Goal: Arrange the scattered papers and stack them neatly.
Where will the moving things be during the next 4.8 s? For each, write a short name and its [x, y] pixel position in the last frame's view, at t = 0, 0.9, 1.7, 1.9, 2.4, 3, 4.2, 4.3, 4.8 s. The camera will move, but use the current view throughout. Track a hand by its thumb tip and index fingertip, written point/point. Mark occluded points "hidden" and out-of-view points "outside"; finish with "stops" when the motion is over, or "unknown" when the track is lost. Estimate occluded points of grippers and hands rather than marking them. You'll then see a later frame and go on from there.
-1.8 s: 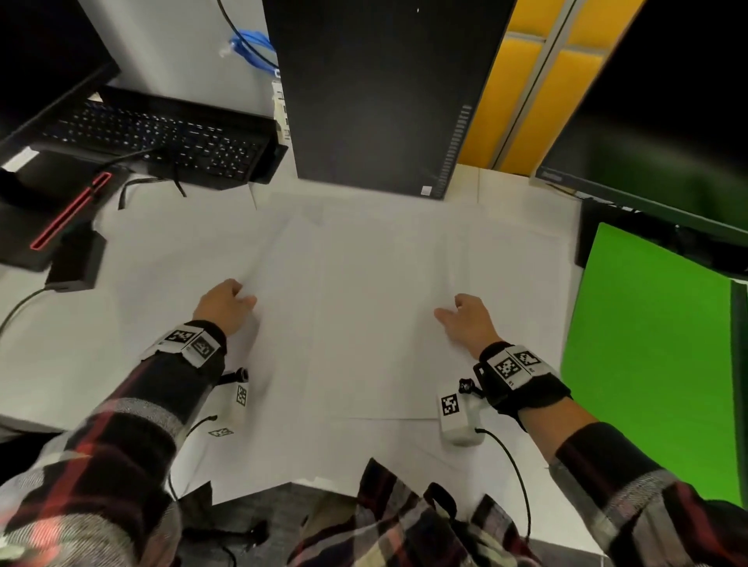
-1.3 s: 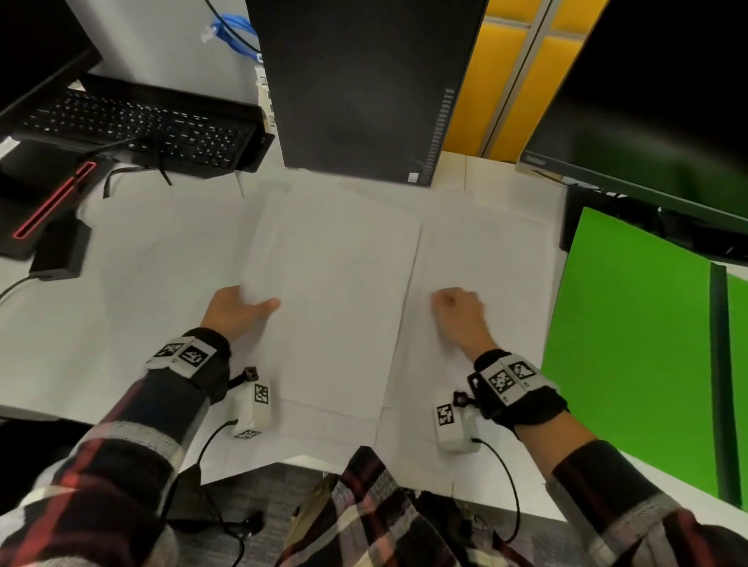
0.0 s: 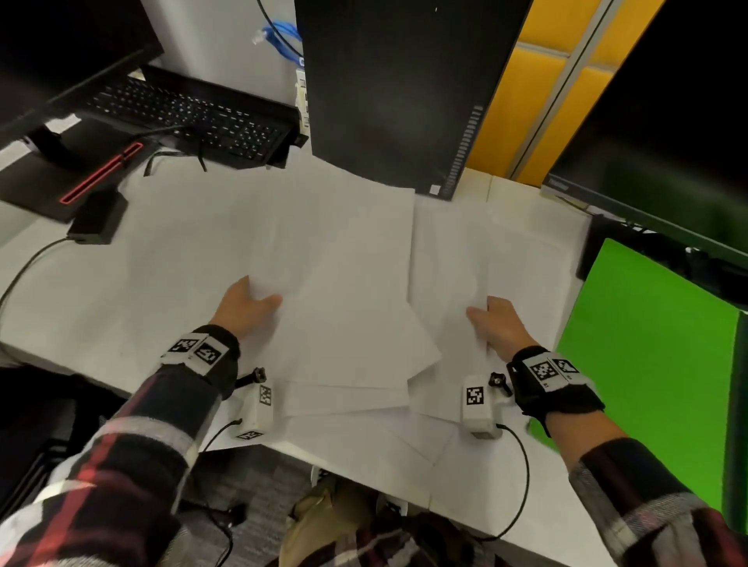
white paper sheets: [356, 298] [333, 286] [348, 310] [348, 311] [348, 306] [349, 314] [365, 316] [367, 316] [374, 330]
left hand: [279, 295]/[264, 287] [251, 265]/[260, 276] [222, 275]/[221, 280] [229, 264]/[235, 266] [262, 218]/[268, 251] [269, 284]/[264, 270] [307, 264]/[308, 263] [306, 264]/[309, 260] [308, 283]/[297, 260]
right hand: [471, 311]/[461, 315] [439, 277]/[433, 281] [479, 302]/[517, 304] [486, 300]/[503, 303] [454, 239]/[431, 265] [481, 313]/[529, 327] [470, 285]/[493, 285] [471, 289]/[499, 296] [469, 302]/[504, 302]

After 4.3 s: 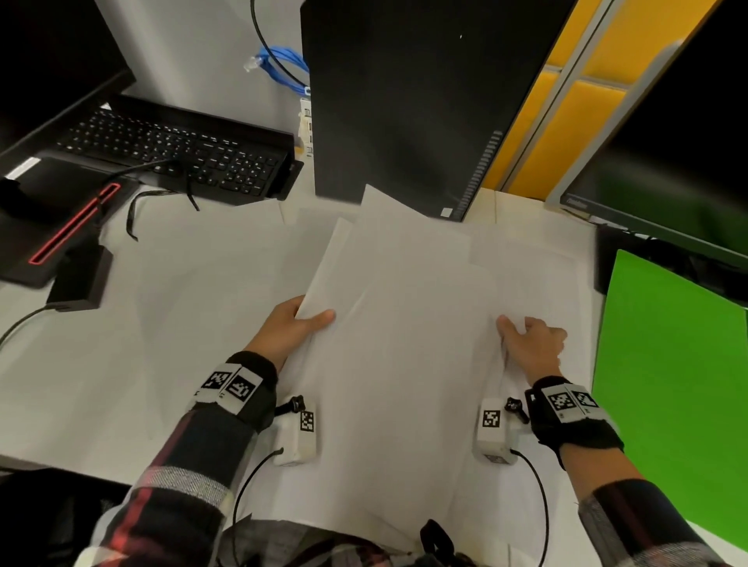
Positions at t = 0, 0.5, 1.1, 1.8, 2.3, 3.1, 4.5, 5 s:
white paper sheets: [400, 357] [408, 371] [402, 362] [394, 360] [389, 352] [367, 349] [351, 346] [345, 360]
left hand: [336, 312]/[334, 305] [337, 330]/[319, 305] [322, 334]/[301, 304] [293, 321]/[266, 303] [256, 343]/[206, 328] [226, 326]/[215, 324] [269, 309]/[230, 268] [278, 321]/[275, 310]
right hand: [503, 316]/[527, 319] [502, 330]/[533, 326] [514, 335]/[521, 348] [464, 338]/[468, 332] [462, 333]/[464, 328] [463, 320]/[463, 318] [491, 323]/[518, 320] [462, 309]/[482, 312]

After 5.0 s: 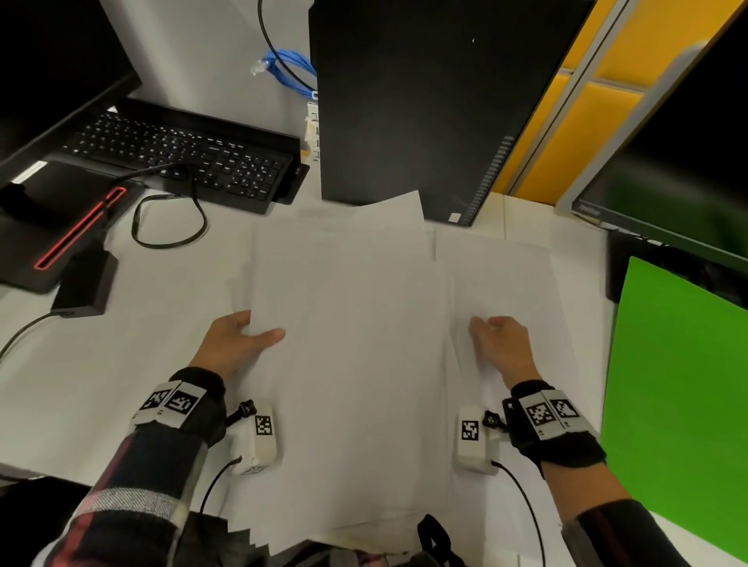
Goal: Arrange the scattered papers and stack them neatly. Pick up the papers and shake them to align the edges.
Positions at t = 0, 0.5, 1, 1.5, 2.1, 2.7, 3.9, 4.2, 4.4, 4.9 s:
white paper sheets: [351, 368] [349, 369] [341, 373] [345, 365] [377, 319] [378, 298] [450, 171] [440, 157] [472, 83] [455, 150]
left hand: [284, 329]/[280, 317] [267, 335]/[280, 335] [257, 342]/[273, 339] [282, 319]/[282, 303] [315, 313]/[270, 291] [317, 303]/[298, 278] [373, 173]/[334, 110] [375, 150]/[353, 121] [386, 83]/[370, 46] [371, 36]/outside
right hand: [470, 317]/[490, 320] [449, 348]/[457, 350] [473, 337]/[490, 313] [436, 289]/[424, 300] [445, 313]/[442, 298] [438, 294]/[440, 280] [529, 178]/[555, 119] [503, 165]/[520, 133] [543, 117]/[572, 82] [598, 55]/[603, 36]

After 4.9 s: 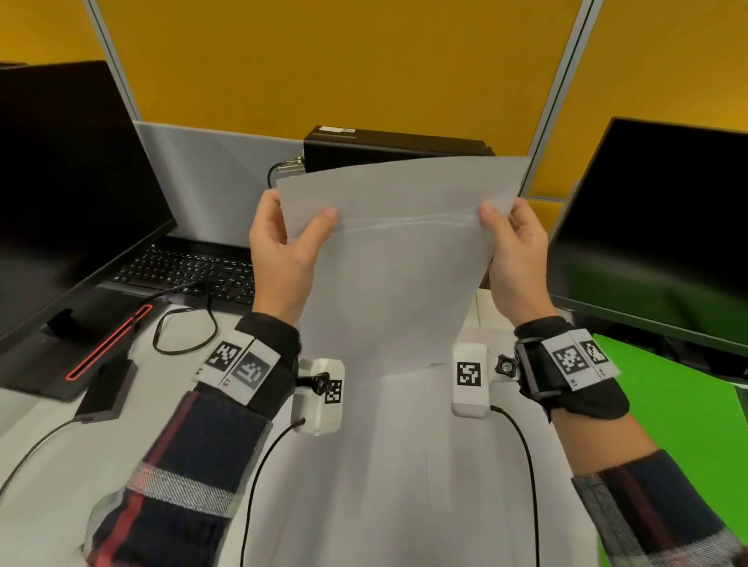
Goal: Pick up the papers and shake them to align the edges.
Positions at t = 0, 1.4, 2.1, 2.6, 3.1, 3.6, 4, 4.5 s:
white paper sheets: [397, 269] [394, 249] [406, 284] [412, 293] [365, 331] [332, 441] [336, 438] [303, 424]
left hand: [332, 211]/[314, 190] [329, 268]/[314, 250] [328, 302]/[322, 286] [354, 321]/[348, 305] [317, 351]/[318, 347] [266, 432]/[251, 436] [277, 438]/[265, 441] [247, 429]/[249, 430]
right hand: [483, 205]/[482, 195] [452, 283]/[460, 260] [463, 297]/[463, 289] [442, 326]/[451, 311] [445, 351]/[441, 343] [487, 422]/[543, 414] [493, 423]/[530, 412] [491, 425]/[520, 423]

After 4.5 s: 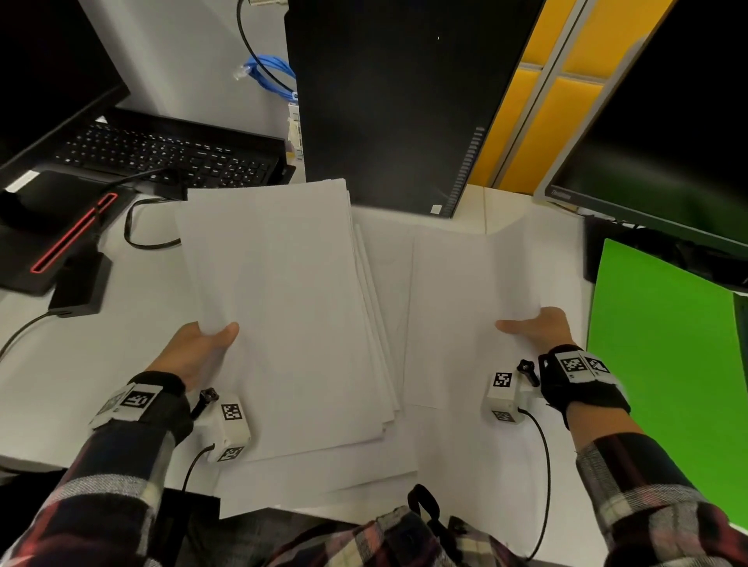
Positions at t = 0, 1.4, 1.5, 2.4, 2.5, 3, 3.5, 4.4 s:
white paper sheets: [298, 321] [350, 325] [366, 321] [398, 329] [395, 322] [399, 203] [409, 109] [424, 133]
left hand: [240, 325]/[241, 326] [297, 318]/[301, 323] [310, 316]/[314, 320] [350, 322]/[339, 301] [342, 315]/[334, 290] [321, 234]/[309, 194] [323, 161]/[317, 134] [360, 141]/[342, 117]
right hand: [489, 325]/[516, 324] [471, 305]/[472, 297] [455, 291]/[459, 288] [454, 322]/[458, 314] [451, 314]/[455, 303] [464, 251]/[465, 223] [488, 181]/[483, 151] [489, 138]/[506, 111]

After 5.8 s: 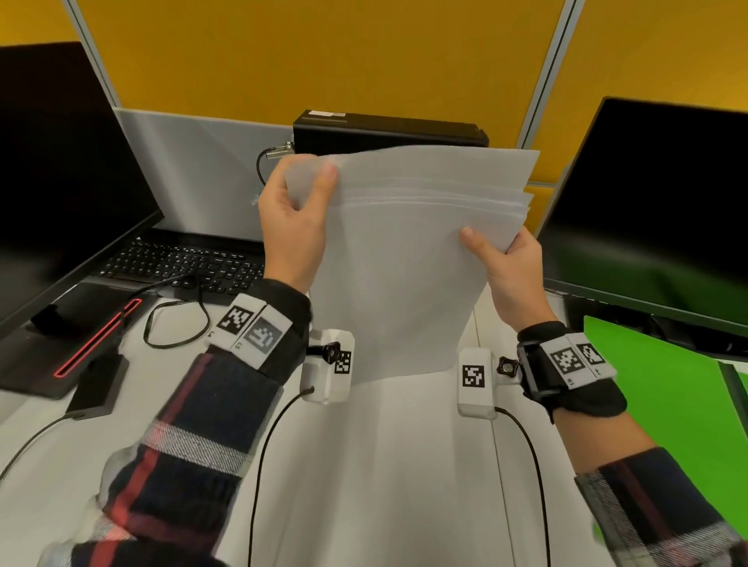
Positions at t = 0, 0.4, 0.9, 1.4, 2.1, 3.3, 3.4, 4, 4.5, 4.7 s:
white paper sheets: [403, 263] [403, 273] [400, 280] [403, 258] [393, 297] [367, 262] [386, 277] [397, 331] [398, 311] [399, 324]
left hand: [330, 165]/[329, 169] [363, 229]/[318, 191] [350, 235]/[335, 217] [353, 206]/[332, 188] [359, 306]/[345, 284] [298, 296]/[283, 279] [285, 303]/[273, 284] [315, 321]/[293, 299] [320, 302]/[309, 292] [311, 300]/[296, 285]
right hand: [466, 231]/[477, 207] [488, 198]/[496, 185] [486, 204]/[491, 189] [457, 243]/[470, 223] [437, 296]/[443, 277] [453, 318]/[456, 301] [464, 316]/[467, 304] [484, 316]/[491, 298] [480, 309]/[489, 292] [495, 317]/[496, 295]

